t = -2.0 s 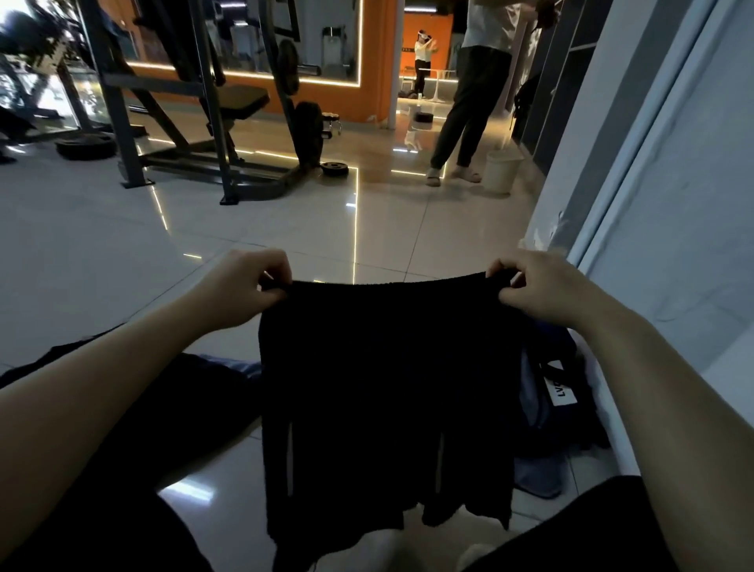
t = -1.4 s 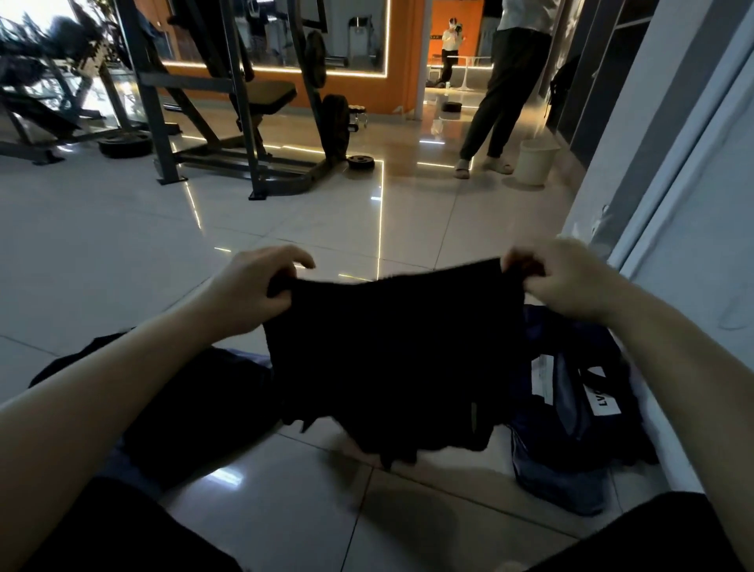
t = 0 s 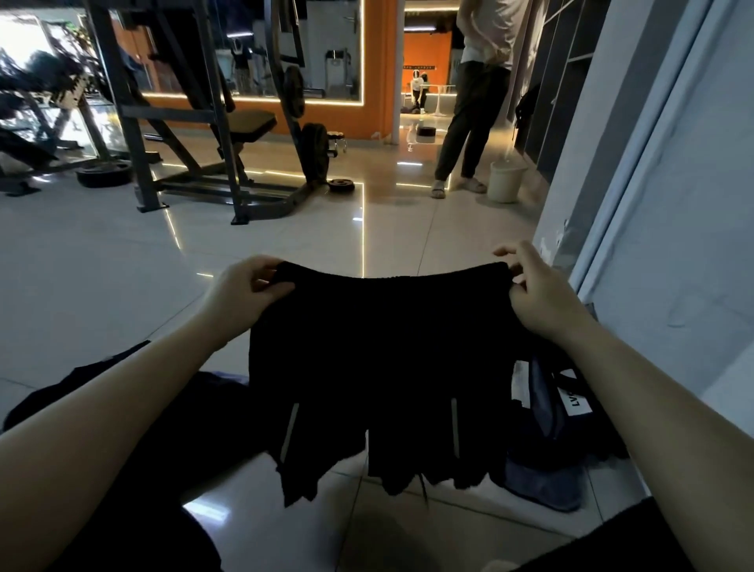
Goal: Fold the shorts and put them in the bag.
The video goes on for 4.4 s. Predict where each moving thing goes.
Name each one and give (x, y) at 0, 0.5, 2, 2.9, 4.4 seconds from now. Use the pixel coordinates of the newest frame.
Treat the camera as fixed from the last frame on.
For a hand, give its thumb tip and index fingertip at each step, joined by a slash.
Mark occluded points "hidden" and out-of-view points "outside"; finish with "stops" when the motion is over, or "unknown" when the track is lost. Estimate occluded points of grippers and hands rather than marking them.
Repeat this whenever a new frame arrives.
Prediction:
black shorts: (381, 366) (376, 438) (369, 454) (374, 440) (372, 452)
left hand: (291, 286)/(293, 266) (273, 370)/(266, 352) (345, 447)/(335, 423) (253, 454)/(244, 462) (263, 497)/(255, 485)
right hand: (501, 277)/(490, 257) (500, 369)/(485, 362) (397, 455)/(414, 432) (331, 453)/(344, 428) (334, 468)/(348, 444)

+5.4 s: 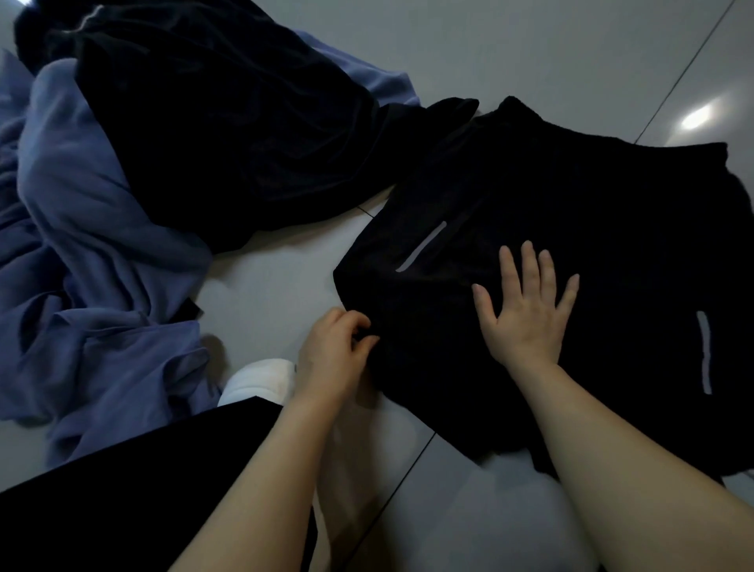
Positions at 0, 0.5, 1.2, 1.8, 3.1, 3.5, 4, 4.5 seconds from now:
black shorts: (554, 295) (555, 296) (557, 295) (504, 286) (615, 316) (620, 391) (629, 543) (649, 354)
left hand: (374, 333)/(368, 321) (314, 317)/(311, 311) (395, 300)/(365, 286) (398, 322)/(393, 274) (507, 380)/(473, 356) (468, 405)/(457, 389) (429, 429)/(382, 394) (556, 191)/(519, 174)
right hand: (480, 286)/(510, 250) (481, 285)/(511, 249) (451, 239)/(480, 234) (440, 152)/(442, 141) (643, 363)/(692, 369) (623, 438)/(630, 417) (609, 533)/(588, 513) outside/(707, 304)

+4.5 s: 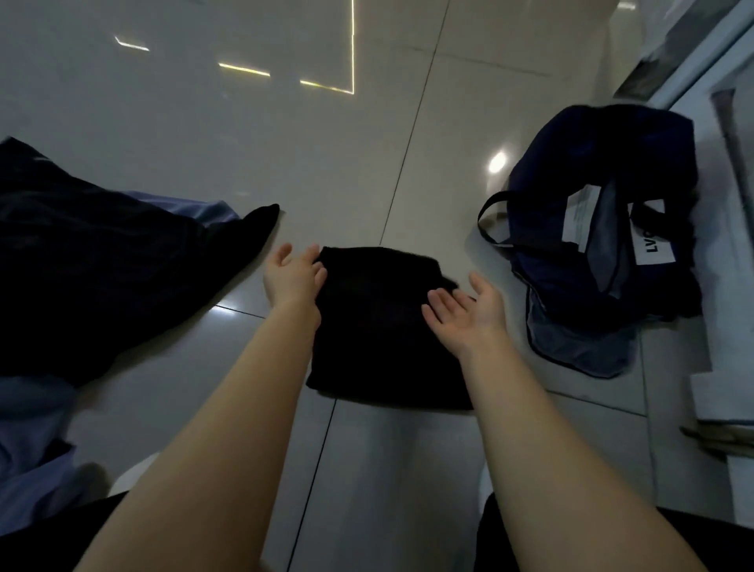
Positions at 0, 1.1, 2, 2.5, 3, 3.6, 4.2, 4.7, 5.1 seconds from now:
black shorts: (383, 328) (307, 336) stops
navy duffel bag: (607, 226) (607, 226) (607, 226) (607, 226) (607, 226) (603, 225) (531, 294) (519, 290) (525, 303)
left hand: (316, 251)/(297, 246) (299, 335)/(283, 299) (410, 271)/(402, 274) outside/(726, 286) (554, 238)/(542, 243) (473, 298)/(478, 296) (484, 338)/(491, 319) (514, 352)/(512, 311) (500, 339)/(486, 304)
right hand: (461, 277)/(443, 288) (316, 337)/(332, 303) (470, 367)/(484, 351) outside (660, 359)/(656, 343) (525, 317)/(541, 276) (464, 389)/(461, 357) (541, 350)/(539, 335) (601, 360)/(618, 370)

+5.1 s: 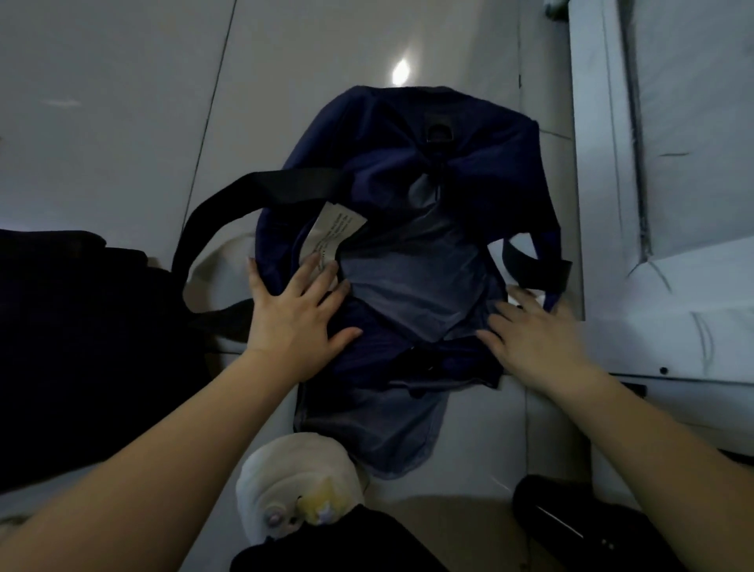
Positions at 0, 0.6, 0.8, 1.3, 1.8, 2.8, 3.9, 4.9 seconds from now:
black shorts: (82, 348) (82, 348) (82, 348) (82, 348) (46, 357) (33, 353) (58, 322) (443, 271)
left hand: (364, 321)/(351, 270) (315, 307)/(309, 271) (200, 272)/(197, 236) outside outside (63, 435)/(75, 368) (37, 426)/outside (317, 345)/(327, 314)
right hand: (483, 325)/(500, 331) (364, 324)/(365, 298) (273, 314)/(272, 266) (77, 363)/(75, 294) (55, 404)/outside (26, 356)/outside (8, 394)/outside (430, 301)/(441, 244)

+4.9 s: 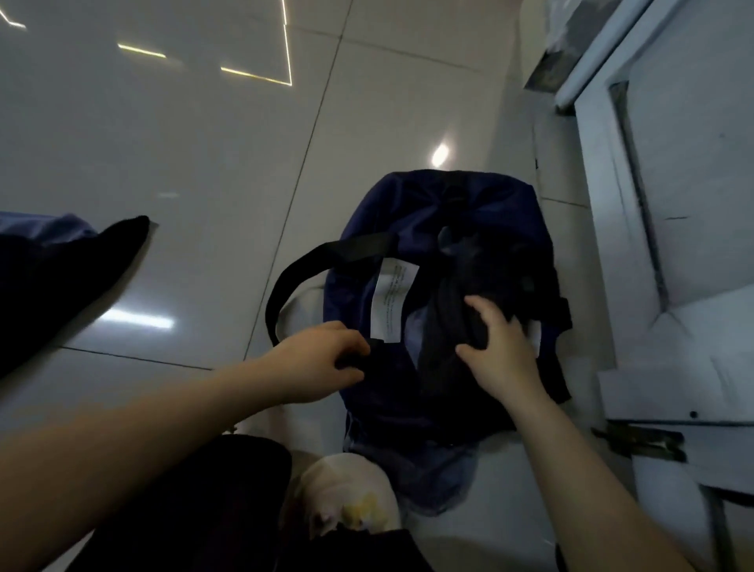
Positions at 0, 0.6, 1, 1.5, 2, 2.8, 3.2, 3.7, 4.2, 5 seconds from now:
black shorts: (471, 318) (467, 315) (476, 322) (463, 330) (426, 312) (391, 309) (373, 299) (425, 316) (400, 306) (391, 322)
navy duffel bag: (442, 307) (442, 307) (434, 305) (436, 306) (423, 303) (419, 303) (394, 284) (411, 305) stops
left hand: (366, 371)/(374, 348) (418, 331)/(399, 286) (424, 343)/(390, 289) (392, 337)/(387, 286) (341, 324)/(312, 286) (330, 321)/(326, 295) (322, 323)/(300, 222) (401, 358)/(385, 279) (392, 359)/(383, 328) (352, 333)/(352, 328)
right hand: (460, 342)/(467, 294) (451, 353)/(449, 306) (478, 351)/(474, 300) (467, 355)/(459, 308) (408, 351)/(400, 314) (383, 362)/(355, 322) (371, 364)/(344, 341) (447, 349)/(461, 304) (422, 320)/(421, 289) (491, 353)/(522, 309)

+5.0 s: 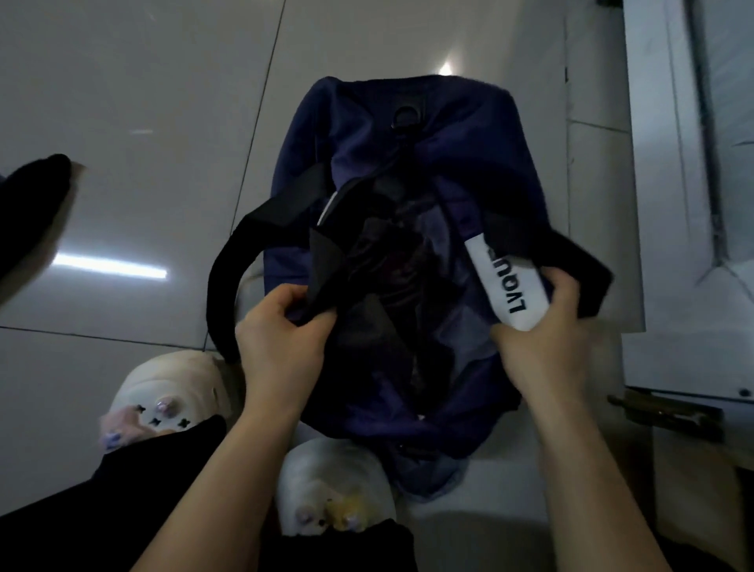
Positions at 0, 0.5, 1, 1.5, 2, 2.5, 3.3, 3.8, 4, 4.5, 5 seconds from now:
black shorts: (377, 289) (373, 293) (467, 304) (482, 321) (495, 342) (455, 334) (460, 338) (478, 351) (476, 345) (481, 341) (474, 340)
navy duffel bag: (406, 265) (403, 269) (437, 267) (450, 273) (468, 295) (475, 289) (459, 282) (474, 289) (474, 289) (483, 280) (462, 299)
left hand: (329, 304)/(327, 298) (322, 316)/(322, 308) (456, 316)/(431, 320) (483, 408)/(495, 356) (472, 427)/(482, 360) (455, 418)/(494, 382) (478, 407)/(497, 365) (526, 407)/(516, 346) (504, 398)/(501, 338) (536, 403)/(526, 334) (462, 379)/(451, 294)
right hand: (501, 321)/(542, 266) (428, 323)/(499, 295) (541, 339)/(547, 304) (551, 359)/(574, 310) (571, 387)/(618, 314) (612, 376)/(653, 274) (598, 362)/(628, 262) (607, 376)/(614, 294) (608, 375)/(626, 284) (609, 355)/(647, 256) (542, 363)/(612, 297)

